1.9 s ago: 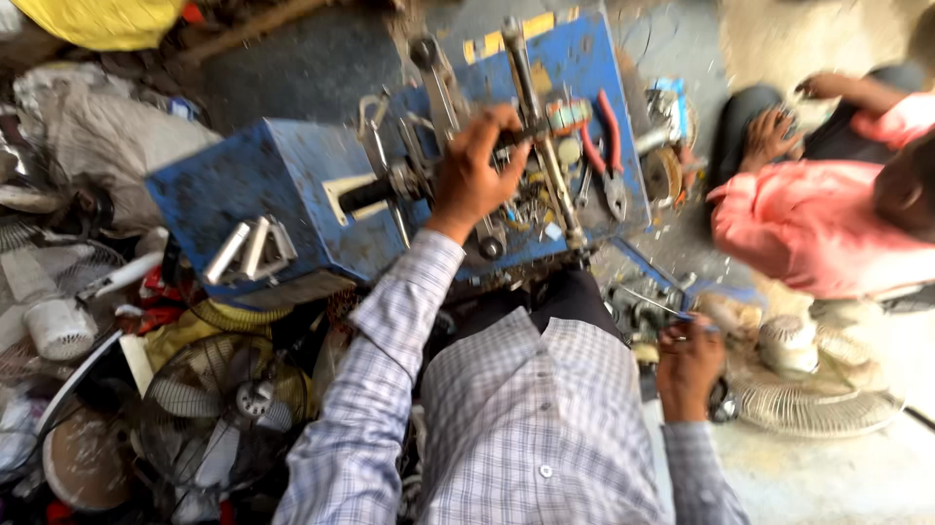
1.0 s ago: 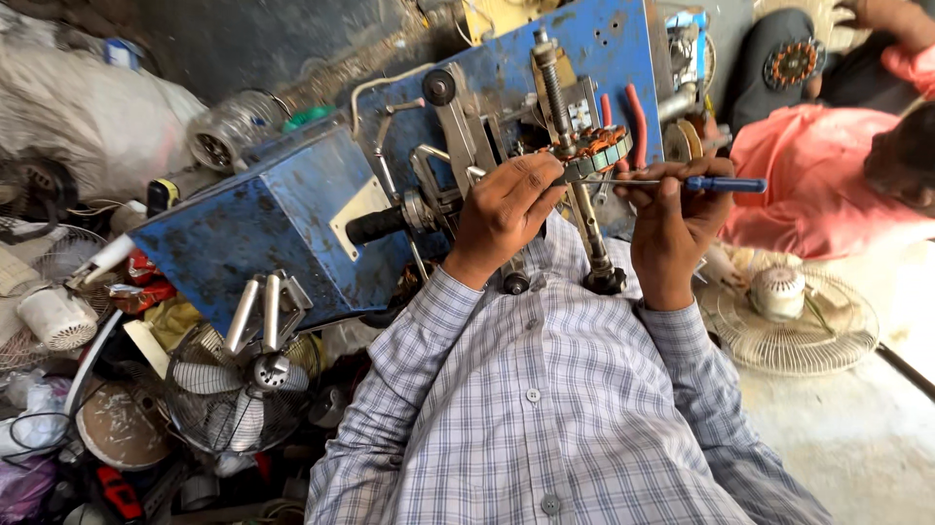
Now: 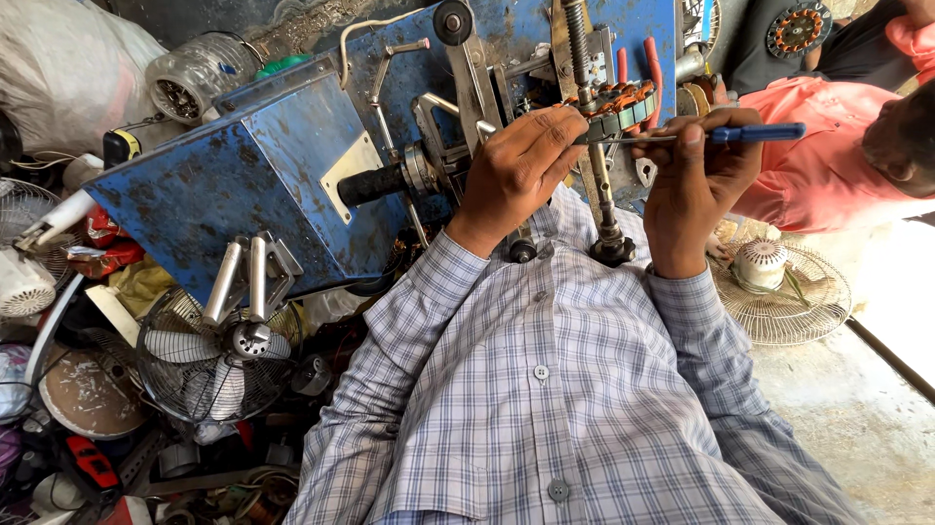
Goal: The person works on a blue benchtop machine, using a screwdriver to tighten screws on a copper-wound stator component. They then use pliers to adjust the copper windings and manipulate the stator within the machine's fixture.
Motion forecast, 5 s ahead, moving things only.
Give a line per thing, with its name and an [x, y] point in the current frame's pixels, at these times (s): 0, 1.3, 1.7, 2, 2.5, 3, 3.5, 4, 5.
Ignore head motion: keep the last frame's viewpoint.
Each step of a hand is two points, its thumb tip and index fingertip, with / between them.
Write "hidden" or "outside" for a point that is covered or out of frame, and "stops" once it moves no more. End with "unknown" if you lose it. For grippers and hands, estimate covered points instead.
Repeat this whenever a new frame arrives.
blue-handled screwdriver: [704, 136] [705, 146] [662, 204] [664, 205] [680, 178] [680, 184] [676, 195] [636, 250] [649, 63]
copper-wound stator: [608, 114] [608, 115] [610, 116] [613, 118] [611, 120] [611, 118] [608, 121] [607, 128] [581, 132]
left hand: [585, 149]/[582, 121] [584, 150]/[583, 122] [584, 150]/[584, 121] [588, 151]/[585, 121] [586, 152]/[585, 121] [583, 148]/[583, 120] [590, 153]/[580, 118] [586, 152]/[581, 123] [565, 160]/[558, 105]
right hand: [697, 124]/[705, 121] [689, 133]/[704, 139] [656, 193]/[671, 193] [656, 196]/[660, 188] [684, 170]/[677, 168] [680, 176]/[683, 173] [661, 179]/[671, 171] [616, 202]/[626, 204] [638, 111]/[636, 79]

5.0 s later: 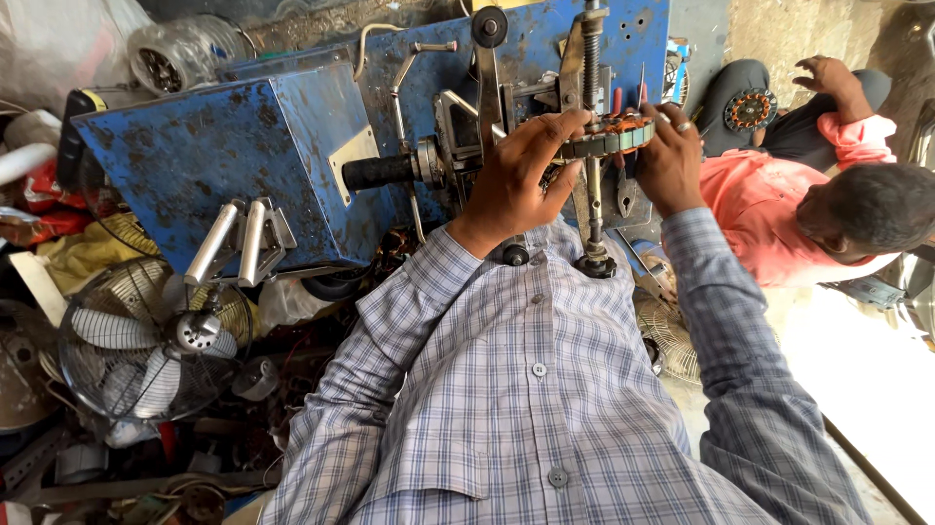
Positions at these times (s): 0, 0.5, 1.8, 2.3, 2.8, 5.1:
blue-handled screwdriver: [644, 99] [645, 74] [645, 74] [645, 74] [645, 74] hidden
copper-wound stator: [599, 140] [604, 137] [601, 134] [628, 92] [604, 87] [573, 134]
left hand: [579, 166]/[584, 111] [589, 166]/[587, 103] [597, 85]/[578, 68] [604, 32]/[575, 38] [592, 16]/[569, 15] outside
right hand: [627, 142]/[630, 113] [618, 134]/[626, 87] [652, 132]/[636, 112] [646, 102]/[657, 72] [614, 99]/[639, 80] [585, 150]/[586, 116]

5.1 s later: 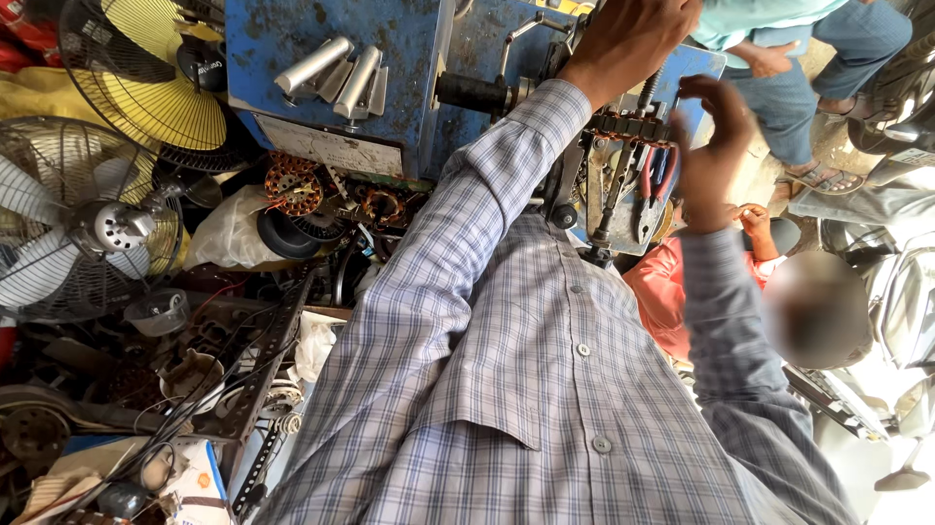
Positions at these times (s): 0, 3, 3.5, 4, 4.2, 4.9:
right hand: [657, 123]/[666, 97] [586, 116]/[591, 105] [690, 112]/[694, 102] [624, 212]/[631, 213] [615, 198]/[622, 202] [599, 206]/[604, 210]

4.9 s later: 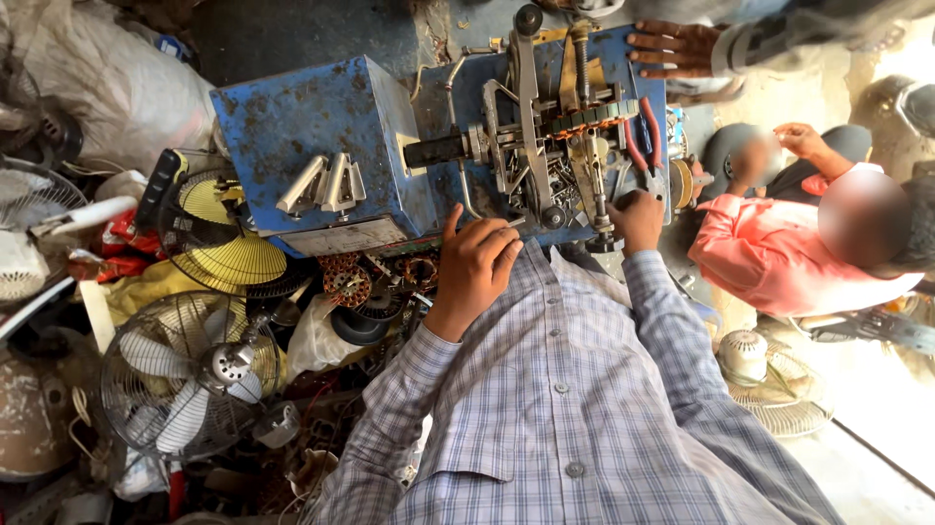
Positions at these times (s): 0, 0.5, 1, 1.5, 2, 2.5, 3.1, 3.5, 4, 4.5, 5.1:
small steel wrench: hidden [607, 300] [511, 207] [509, 209] [507, 211] [566, 209] [624, 207] stops
left hand: [521, 242]/[516, 237] [507, 233]/[506, 207] [509, 216]/[492, 185] [511, 208]/[490, 177] [508, 209]/[492, 183] [518, 160]/[523, 137] [517, 153]/[516, 140] [515, 155]/[519, 135] [518, 143]/[521, 137] [521, 140]/[520, 135] [512, 148]/[510, 142]
right hand: [610, 203]/[618, 205] [627, 277]/[616, 280] [517, 217]/[507, 222] [505, 192]/[490, 199] [508, 210]/[506, 234] [646, 220]/[654, 228] [667, 122]/[659, 99] [618, 120]/[602, 111] [614, 117]/[599, 108] stops

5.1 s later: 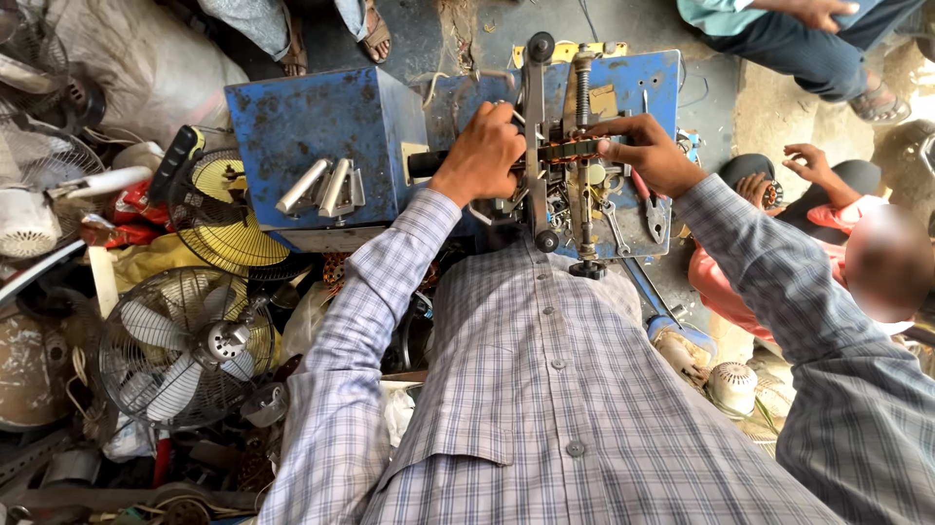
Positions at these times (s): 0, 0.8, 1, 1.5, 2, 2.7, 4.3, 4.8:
metal winding rotor with bent arms: [485, 160] [486, 163] [485, 155] [482, 158] [478, 159] [505, 141] [474, 146] [474, 146]
small steel wrench: [615, 229] [615, 229] [615, 229] [615, 229] [610, 225] [515, 251] [600, 229] [610, 221]
left hand: [500, 167]/[497, 162] [501, 167]/[500, 157] [503, 166]/[500, 155] [503, 168]/[501, 158] [498, 166]/[495, 155] [517, 158]/[513, 145] [357, 254]/[354, 244] [208, 189]/[223, 157]
right hand: [598, 147]/[586, 140] [657, 84]/[618, 88] [652, 68]/[612, 79] [667, 77]/[641, 82] [619, 239]/[635, 245] [524, 278]/[527, 266] [594, 251]/[594, 239] [675, 76]/[657, 64]

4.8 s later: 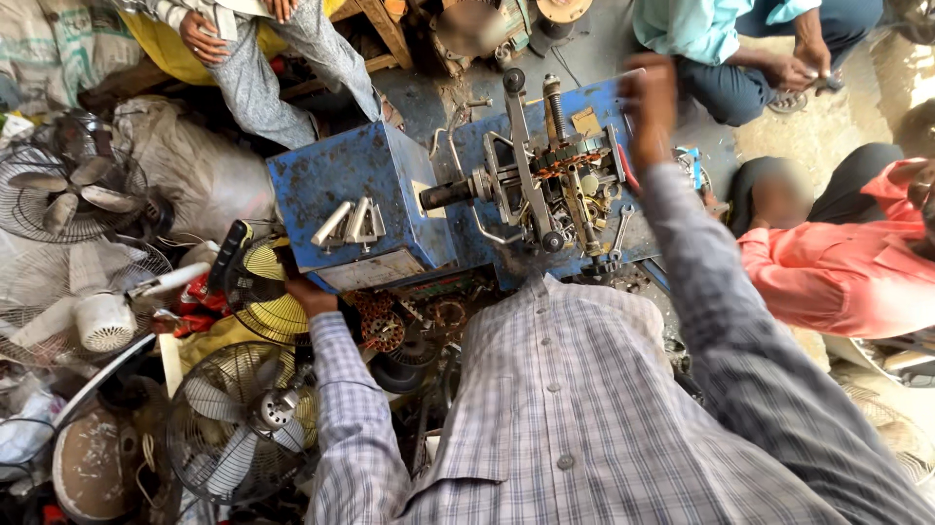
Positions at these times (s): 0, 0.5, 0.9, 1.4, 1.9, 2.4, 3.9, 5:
left hand: [268, 251]/[278, 225] [297, 278]/[302, 292] [308, 313]/[285, 320] [479, 274]/[483, 278] [462, 240]/[482, 238] [451, 272]/[468, 277] [355, 301]/[371, 298] [290, 247]/[296, 239]
right hand: [639, 82]/[623, 78] [581, 89]/[573, 107] [581, 99]/[576, 110] [555, 137]/[561, 114] stops

